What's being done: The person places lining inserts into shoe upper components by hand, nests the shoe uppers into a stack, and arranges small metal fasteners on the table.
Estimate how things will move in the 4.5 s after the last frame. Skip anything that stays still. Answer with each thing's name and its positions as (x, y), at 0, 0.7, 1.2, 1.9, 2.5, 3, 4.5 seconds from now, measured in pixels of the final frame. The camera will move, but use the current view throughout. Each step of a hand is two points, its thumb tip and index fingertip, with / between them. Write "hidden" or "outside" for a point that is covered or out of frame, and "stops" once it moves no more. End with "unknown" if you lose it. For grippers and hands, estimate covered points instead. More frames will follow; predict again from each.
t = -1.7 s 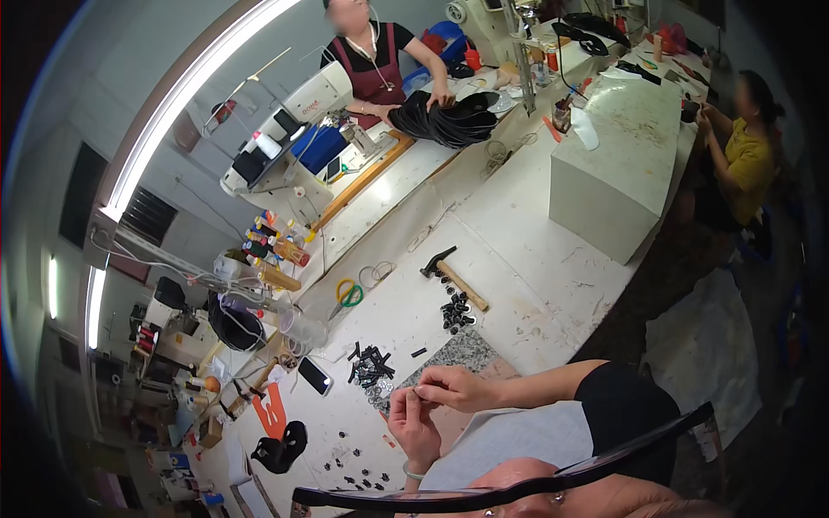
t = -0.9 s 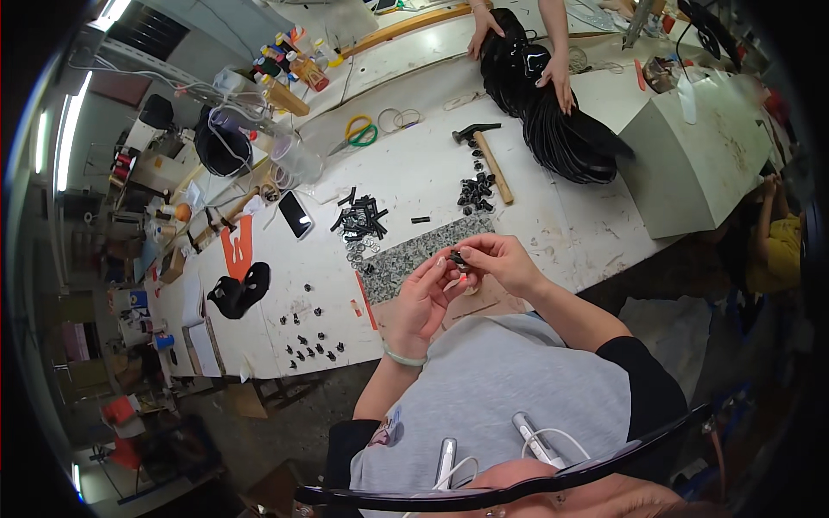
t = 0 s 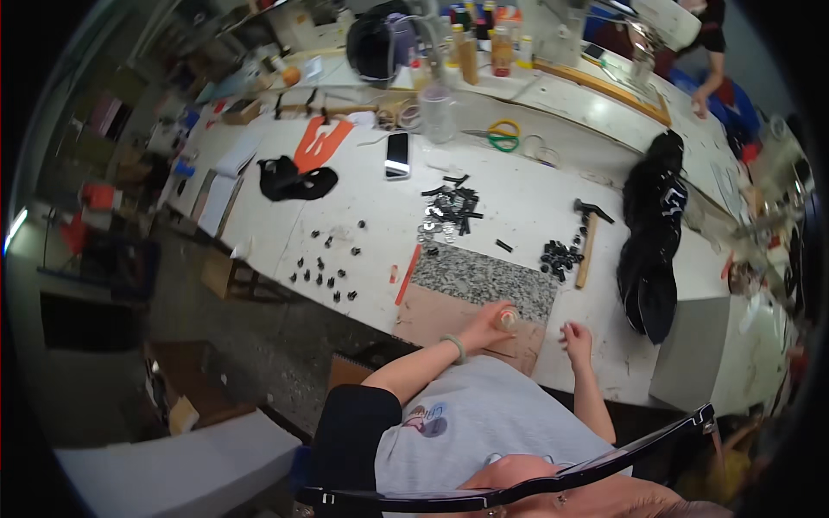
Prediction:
yellow glue bottle: (506, 317) (368, 236) (382, 223) stops
black shoe upper: hidden hidden (649, 295) (647, 306) (575, 319) (559, 329) hidden
black shoe upper: hidden hidden hidden hidden (631, 293) (633, 295) (572, 351)
left hand: (507, 334)/(506, 302) (366, 243)/(347, 230) (396, 267)/(369, 259) (616, 302)/(611, 309) (564, 305)/(574, 305) (541, 309)/(548, 317) (567, 335)/(556, 329)
right hand: (563, 325)/(561, 324) (549, 346)/(552, 347) (657, 329)/(669, 334) (640, 338)/(640, 333) (631, 319)/(643, 320) (608, 320)/(627, 307) (646, 309)/(656, 308)

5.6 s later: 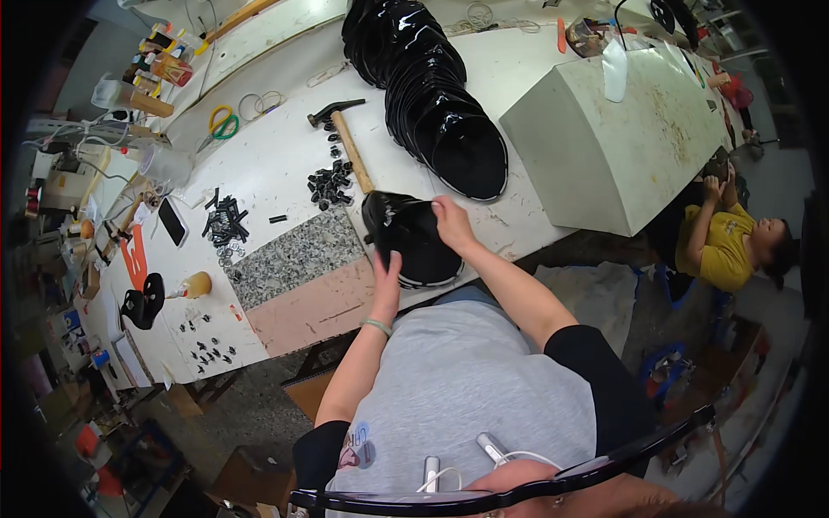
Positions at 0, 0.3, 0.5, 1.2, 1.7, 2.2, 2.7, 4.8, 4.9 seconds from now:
nested stack of black shoe uppers: (413, 240) (411, 237) (411, 237) (411, 237) (411, 237) (417, 244) (418, 254) (425, 256) (426, 256)
black shoe upper: (468, 155) (465, 158) (474, 161) (430, 268) (456, 288) hidden hidden hidden hidden
black shoe upper: hidden hidden hidden (455, 144) (519, 145) (457, 276) (434, 267) hidden hidden
left hand: (393, 253)/(381, 247) (394, 279)/(363, 263) (416, 264)/(377, 238) (422, 289)/(418, 269) (422, 280)/(440, 278) (406, 276)/(434, 277) (410, 280)/(402, 272) (407, 250)/(417, 212) (411, 250)/(419, 210)
right hand: (436, 206)/(439, 202) (477, 135)/(478, 121) (492, 134)/(490, 129) (475, 110)/(483, 104) (519, 139)/(517, 136) (445, 236)/(446, 230) (477, 137)/(493, 126) (477, 171)/(493, 164) (474, 163)/(491, 154)

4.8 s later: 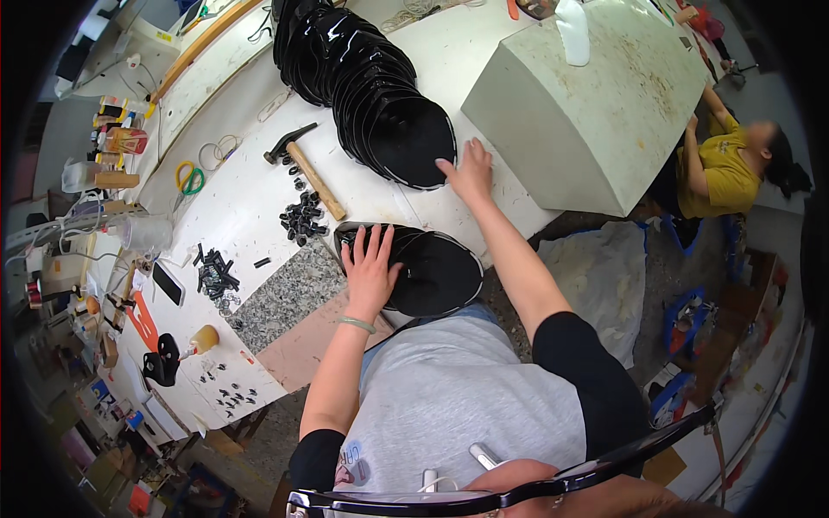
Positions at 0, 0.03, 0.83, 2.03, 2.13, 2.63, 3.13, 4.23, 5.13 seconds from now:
black shoe upper: (413, 142) (413, 142) (459, 285) hidden hidden hidden hidden hidden hidden
black shoe upper: hidden hidden (422, 161) (486, 181) (484, 179) (496, 202) (436, 272) hidden hidden
black shoe upper: hidden hidden hidden (381, 125) (381, 125) (381, 125) (381, 125) (428, 188) (458, 272)
left hand: (391, 269)/(390, 230) (395, 268)/(392, 229) (418, 284)/(430, 257) (408, 283)/(418, 257) (404, 283)/(417, 257) (391, 279)/(387, 245) (397, 276)/(408, 241) (362, 210)/(359, 195) (404, 279)/(402, 265)
right hand: (446, 169)/(461, 157) (441, 160)/(458, 147) (480, 199)/(489, 185) (505, 210)/(522, 194) (509, 211)/(533, 197) (537, 224)/(536, 212) (469, 268)/(466, 266) (472, 167)/(466, 152) (459, 182)/(465, 178)

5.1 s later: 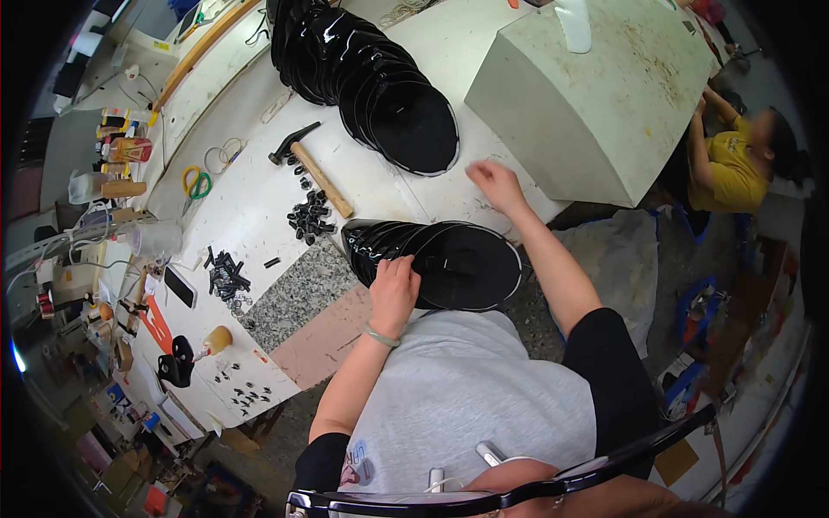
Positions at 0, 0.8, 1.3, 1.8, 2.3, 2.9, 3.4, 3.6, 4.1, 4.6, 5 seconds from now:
nested stack of black shoe uppers: (430, 264) (423, 260) (433, 258) (419, 258) (430, 259) (423, 258) (434, 256) (428, 252) (435, 250) (433, 244) (431, 255)
black shoe upper: (416, 127) (509, 225) (471, 256) hidden hidden hidden hidden hidden hidden hidden hidden
black shoe upper: hidden (439, 135) (442, 135) (506, 224) (464, 250) hidden hidden hidden hidden hidden hidden
black shoe upper: hidden hidden hidden (394, 113) (394, 113) (506, 206) (474, 249) hidden hidden hidden hidden
black shoe upper: hidden hidden hidden hidden hidden (427, 112) (427, 112) (421, 113) (521, 229) (462, 265) (460, 252)
black shoe upper: hidden hidden hidden hidden hidden hidden hidden hidden (353, 120) (353, 120) (376, 98)
left hand: (415, 273)/(412, 259) (398, 241)/(388, 225) (419, 259)/(438, 232) (413, 236)/(407, 219) (420, 266)/(443, 238) (393, 234)/(393, 220) (418, 264)/(434, 233) (424, 257)/(436, 230) (437, 244)/(439, 222) (445, 252)/(442, 215) (437, 264)/(432, 226)
right hand: (468, 174)/(474, 169) (542, 208)/(535, 192) (471, 153)/(492, 133) (535, 209)/(528, 204) (431, 125)/(454, 107) (538, 181)/(532, 168) (465, 147)/(476, 139) (442, 135)/(471, 114) (543, 194)/(530, 181) (512, 201)/(514, 186) (422, 123)/(454, 96)

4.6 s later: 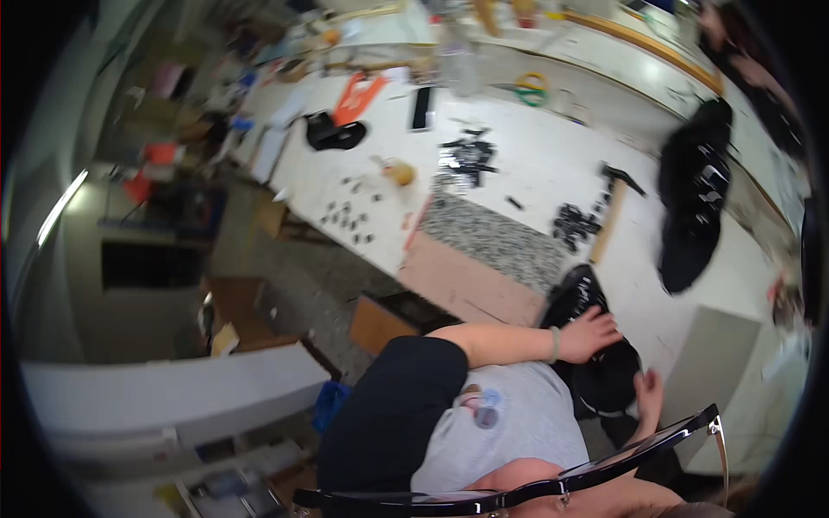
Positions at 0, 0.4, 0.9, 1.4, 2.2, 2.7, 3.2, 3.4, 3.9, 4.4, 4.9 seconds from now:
black shoe upper: (689, 249) (695, 249) (732, 351) (654, 378) hidden hidden hidden hidden hidden hidden hidden
black shoe upper: hidden hidden (691, 230) (691, 230) (684, 322) (632, 407) (622, 385) hidden hidden hidden hidden
black shoe upper: hidden hidden hidden hidden hidden (680, 312) (671, 304) (686, 306) (632, 398) (635, 392) hidden
black shoe upper: hidden hidden hidden hidden hidden hidden hidden hidden (685, 307) (677, 293) (689, 385)
left hand: (591, 351)/(619, 334) (582, 351)/(611, 333) (599, 319)/(604, 307) (574, 375)/(598, 356) (594, 353)/(611, 333) (615, 325)/(622, 311) (574, 382)/(604, 364) (573, 382)/(603, 363) (610, 363)/(630, 341) (576, 390)/(611, 386) (582, 382)/(615, 375)
right hand: (640, 376)/(648, 370) (663, 272)/(690, 284) (685, 374)/(687, 367) (642, 351)/(650, 348) (683, 353)/(691, 348) (648, 413)/(654, 405) (657, 336)/(666, 345) (669, 332)/(677, 338) (618, 408)/(624, 402) (656, 319)/(671, 330) (679, 412)/(686, 410)

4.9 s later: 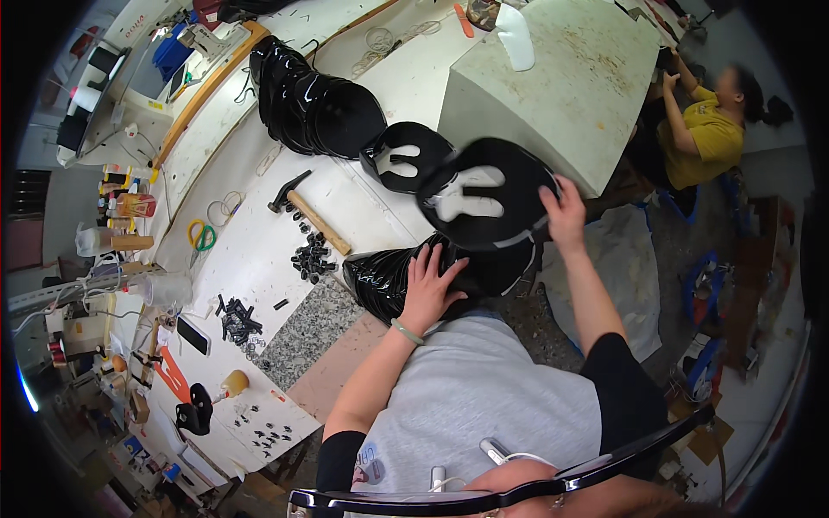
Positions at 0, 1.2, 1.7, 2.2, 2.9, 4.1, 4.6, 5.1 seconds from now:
nested stack of black shoe uppers: (438, 277) (434, 276) (440, 273) (437, 270) (223, 236) (232, 195) stops
black shoe upper: (490, 194) (477, 260) hidden hidden hidden hidden hidden hidden
black shoe upper: (407, 157) (385, 166) (526, 257) (487, 240) (251, 179) hidden hidden hidden
black shoe upper: hidden (349, 119) (349, 119) (349, 119) (349, 119) (377, 172) (368, 216) (384, 198)
black shoe upper: hidden hidden hidden hidden hidden (355, 117) (357, 127) (401, 229)
left hand: (464, 295)/(467, 261) (461, 303)/(485, 272) (406, 290)/(353, 273) (406, 297)/(360, 293) (209, 289)/(185, 295) (358, 201)/(345, 187) (350, 223)/(345, 212) (369, 235)/(367, 236)
right hand: (543, 189)/(547, 177) (398, 147)/(390, 141) (520, 224)/(519, 213) (454, 235)/(409, 224) (214, 221)/(196, 227) (399, 176)/(409, 164) (384, 131)/(398, 113) (433, 219)/(435, 223)

